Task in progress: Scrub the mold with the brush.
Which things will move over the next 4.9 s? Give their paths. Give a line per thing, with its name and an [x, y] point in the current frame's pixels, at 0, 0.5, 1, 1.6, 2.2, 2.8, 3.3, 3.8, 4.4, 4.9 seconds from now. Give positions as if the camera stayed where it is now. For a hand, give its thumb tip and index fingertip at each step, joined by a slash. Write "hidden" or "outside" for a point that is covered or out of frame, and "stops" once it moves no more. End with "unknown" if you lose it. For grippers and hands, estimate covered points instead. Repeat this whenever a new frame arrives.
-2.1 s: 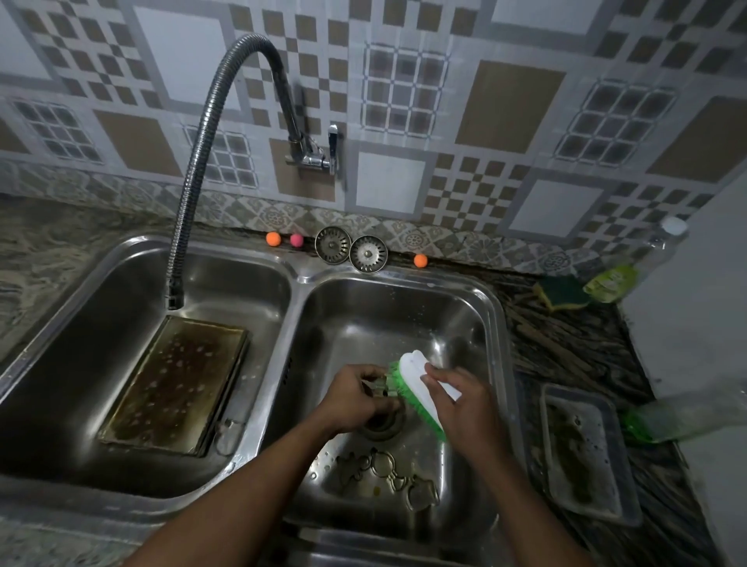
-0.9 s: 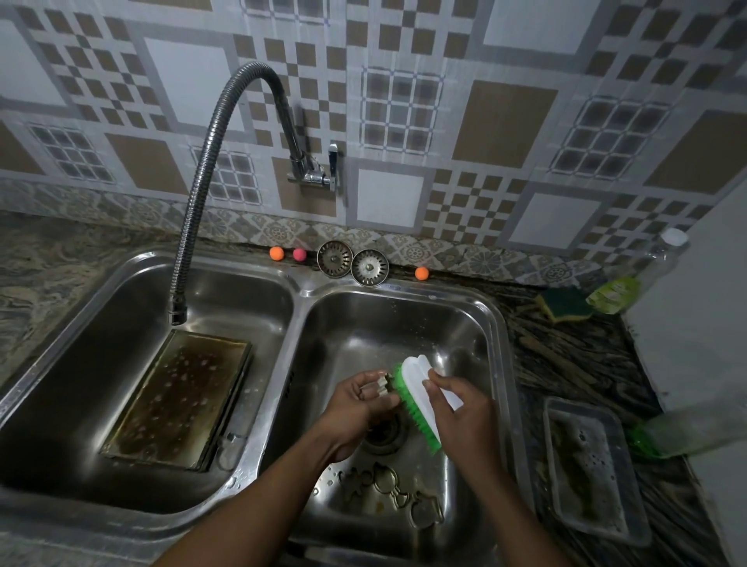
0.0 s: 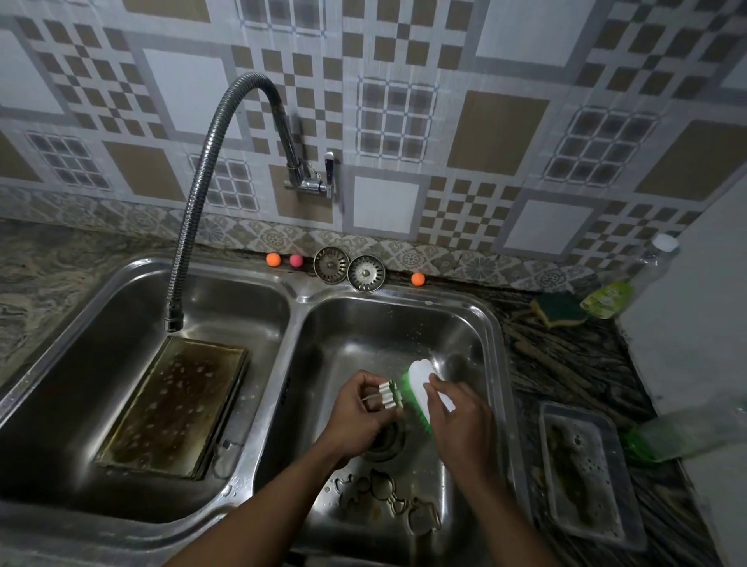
white scrub brush with green bristles: [424, 392] [420, 400] [423, 396] [417, 397] [422, 399] [415, 395] [408, 385] [381, 408] [395, 407] [578, 429]
fluted metal cookie mold: [384, 396] [377, 381] [395, 392] [380, 398] [384, 383] [384, 378] [349, 368] [232, 434] hidden hidden
left hand: [400, 414]/[388, 389] [385, 374]/[384, 374] [392, 380]/[401, 385] [398, 415]/[401, 388] [392, 400]/[379, 368] [391, 392]/[386, 364] [355, 377]/[348, 349] [235, 443]/[239, 442] [251, 381]/[240, 382] [397, 490]/[398, 463]
right hand: [429, 391]/[429, 380] [428, 389]/[427, 378] [429, 386]/[429, 376] [422, 387]/[421, 376] [428, 384]/[427, 377] [421, 385]/[420, 379] [414, 385]/[414, 375] [383, 406]/[382, 390] [399, 405]/[397, 389] [587, 424]/[588, 408]

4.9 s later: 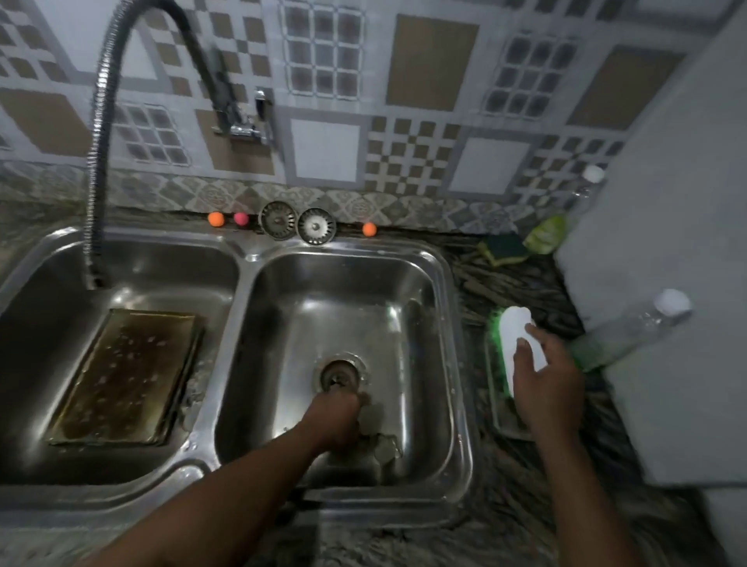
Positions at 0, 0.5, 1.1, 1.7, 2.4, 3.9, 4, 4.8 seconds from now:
white scrub brush with green bristles: [515, 347] [514, 376] [397, 331] [365, 347] [378, 344] [366, 346] stops
rounded metal cookie mold: [384, 448] [397, 435] [358, 350] [333, 345] [347, 328] [342, 346] [341, 348] [348, 352]
left hand: [360, 426]/[360, 404] [400, 438]/[394, 422] [371, 362]/[375, 332] [351, 356]/[357, 326] [347, 321]/[353, 319] [340, 331]/[353, 322] [342, 333]/[352, 326] [344, 333]/[358, 333]
right hand: [521, 342]/[524, 328] [517, 373]/[519, 358] [403, 323]/[404, 310] [371, 336]/[372, 326] [385, 334]/[385, 323] [372, 336]/[372, 326] stops

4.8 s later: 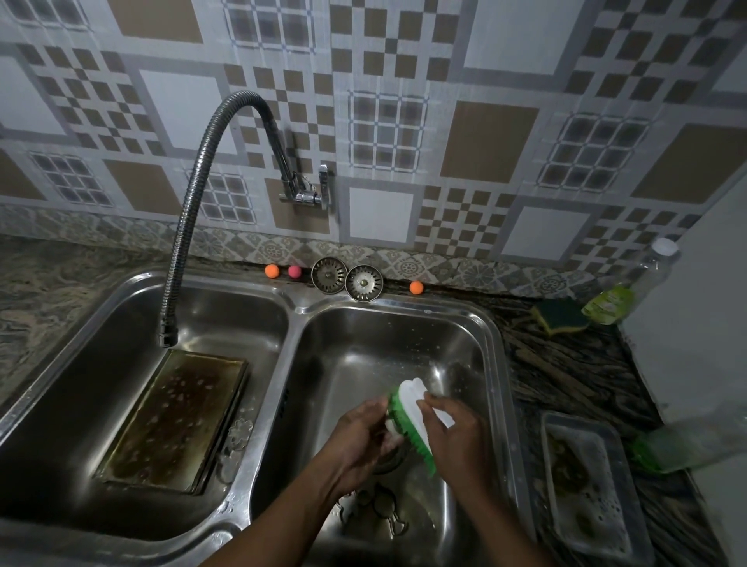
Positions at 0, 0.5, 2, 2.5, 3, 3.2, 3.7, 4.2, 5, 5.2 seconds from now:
white scrub brush with green bristles: [416, 420] [420, 421] [432, 411] [588, 450] [589, 469] [579, 439] [416, 390] [403, 407] [428, 403] [411, 414]
rounded metal cookie mold: [391, 423] [381, 414] [230, 438] hidden hidden hidden hidden hidden hidden hidden
fish-shaped metal cookie mold: [388, 507] [388, 507] [388, 507] [402, 485] [409, 465] [395, 424] [397, 425] [376, 402] [387, 399] [386, 391]
left hand: [388, 401]/[401, 400] [386, 427]/[372, 396] [316, 389]/[306, 377] [395, 508]/[396, 495] [406, 474]/[406, 473] [404, 447]/[409, 434] [403, 405]/[415, 405] [374, 373]/[404, 386] [373, 376]/[399, 386] [382, 379]/[406, 387]
right hand: [421, 406]/[421, 400] [426, 399]/[427, 398] [441, 400]/[441, 385] [597, 440]/[600, 427] [595, 464]/[599, 449] [591, 435]/[593, 419] [425, 377]/[425, 374] [409, 394]/[409, 387] [431, 390]/[431, 381] [417, 408]/[416, 397]

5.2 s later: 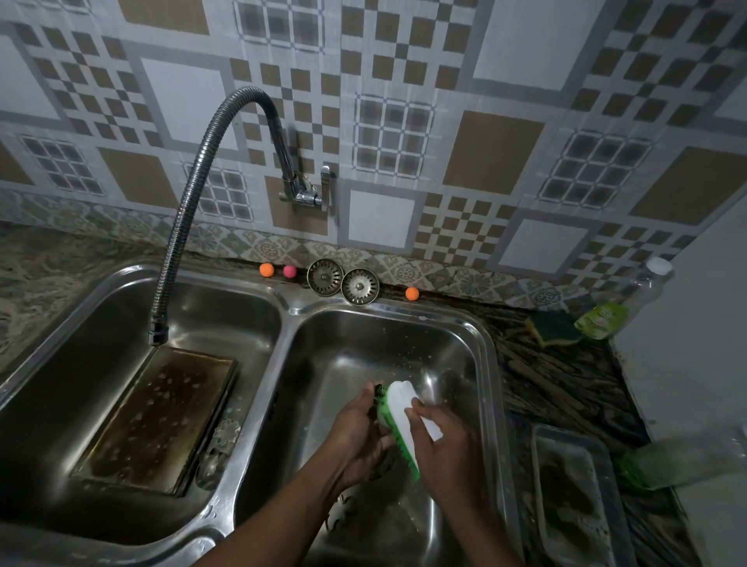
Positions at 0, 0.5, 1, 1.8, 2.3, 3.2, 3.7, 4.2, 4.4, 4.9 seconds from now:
white scrub brush with green bristles: [404, 422] [413, 413] [404, 425] [410, 440] [388, 438] [577, 472] [572, 466] [414, 418] [413, 420] [423, 429]
fish-shaped metal cookie mold: [379, 397] [372, 392] [372, 414] [353, 419] [210, 435] hidden hidden hidden hidden hidden
gingerbread-man metal cookie mold: [341, 511] [341, 511] [341, 511] [341, 511] [341, 511] [343, 494] [361, 461] [382, 421] [382, 423] [391, 411]
left hand: [375, 385]/[399, 395] [384, 391]/[392, 378] [378, 393]/[392, 388] [356, 409]/[359, 402] [227, 429]/[211, 454] [350, 506]/[345, 486] [376, 482]/[369, 466] [396, 439]/[402, 422] [389, 430]/[397, 419] [394, 425]/[405, 405]
right hand: [410, 416]/[409, 406] [417, 413]/[419, 402] [413, 411]/[411, 402] [414, 424]/[414, 419] [393, 426]/[392, 415] [584, 464]/[588, 452] [577, 459]/[583, 446] [418, 411]/[422, 400] [419, 413]/[420, 402] [427, 418]/[430, 406]

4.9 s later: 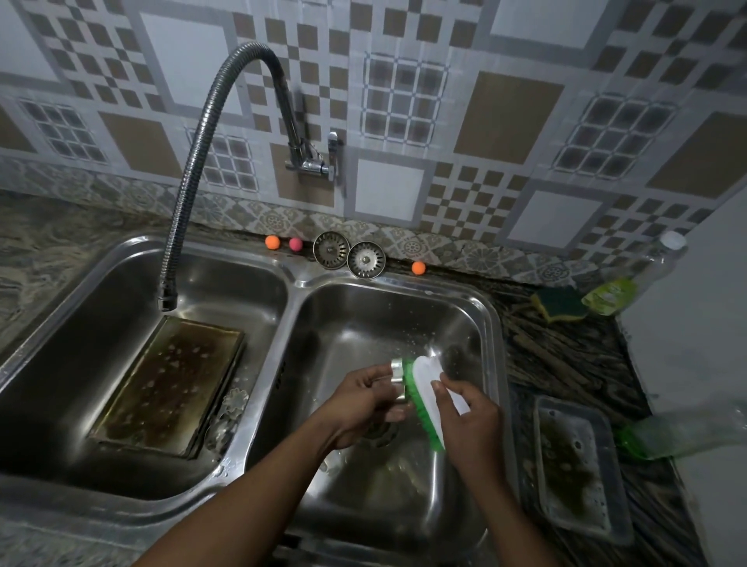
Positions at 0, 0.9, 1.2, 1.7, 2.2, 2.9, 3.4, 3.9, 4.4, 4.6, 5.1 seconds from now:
white scrub brush with green bristles: [428, 397] [414, 393] [420, 396] [402, 409] [401, 395] [399, 397] [392, 397] [397, 391] [434, 401] [490, 458] outside
gingerbread-man metal cookie mold: [397, 380] [384, 393] [386, 392] [374, 394] [379, 396] [374, 395] [372, 402] [373, 392] [379, 414] [373, 437] [395, 466]
left hand: [400, 394]/[411, 376] [389, 375]/[398, 367] [385, 384]/[395, 366] [356, 353]/[392, 374] [364, 359]/[397, 382] [365, 367]/[384, 384] [363, 362]/[382, 383] [367, 371]/[379, 387] [381, 368]/[390, 387] [393, 405]/[389, 411] [413, 446]/[411, 440]
right hand: [432, 387]/[436, 376] [420, 378]/[422, 370] [426, 377]/[426, 371] [407, 397]/[409, 392] [407, 385]/[406, 378] [403, 394]/[402, 388] [399, 393]/[398, 387] [403, 387]/[404, 379] [437, 404]/[439, 386] [506, 477]/[513, 451] outside

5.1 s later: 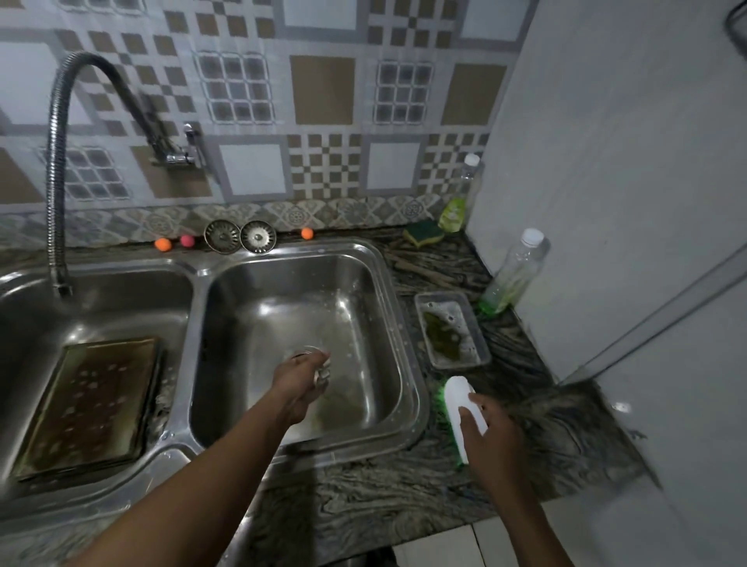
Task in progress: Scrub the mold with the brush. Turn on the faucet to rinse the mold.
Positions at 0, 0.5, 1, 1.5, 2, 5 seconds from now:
white scrub brush with green bristles: [460, 416] [472, 406] [472, 406] [472, 406] [472, 406] hidden
gingerbread-man metal cookie mold: [319, 373] [299, 366] [152, 400] [128, 406] [119, 407] [132, 392]
left hand: [329, 356]/[328, 353] [297, 343]/[300, 351] [156, 385]/[157, 386] [115, 415]/[133, 396] [118, 386]/[124, 384] [129, 402]/[130, 405]
right hand: [463, 410]/[465, 397] [404, 365]/[415, 352] [164, 390]/[168, 375] [139, 397]/[131, 399] [154, 337]/[147, 338] [129, 385]/[123, 398]

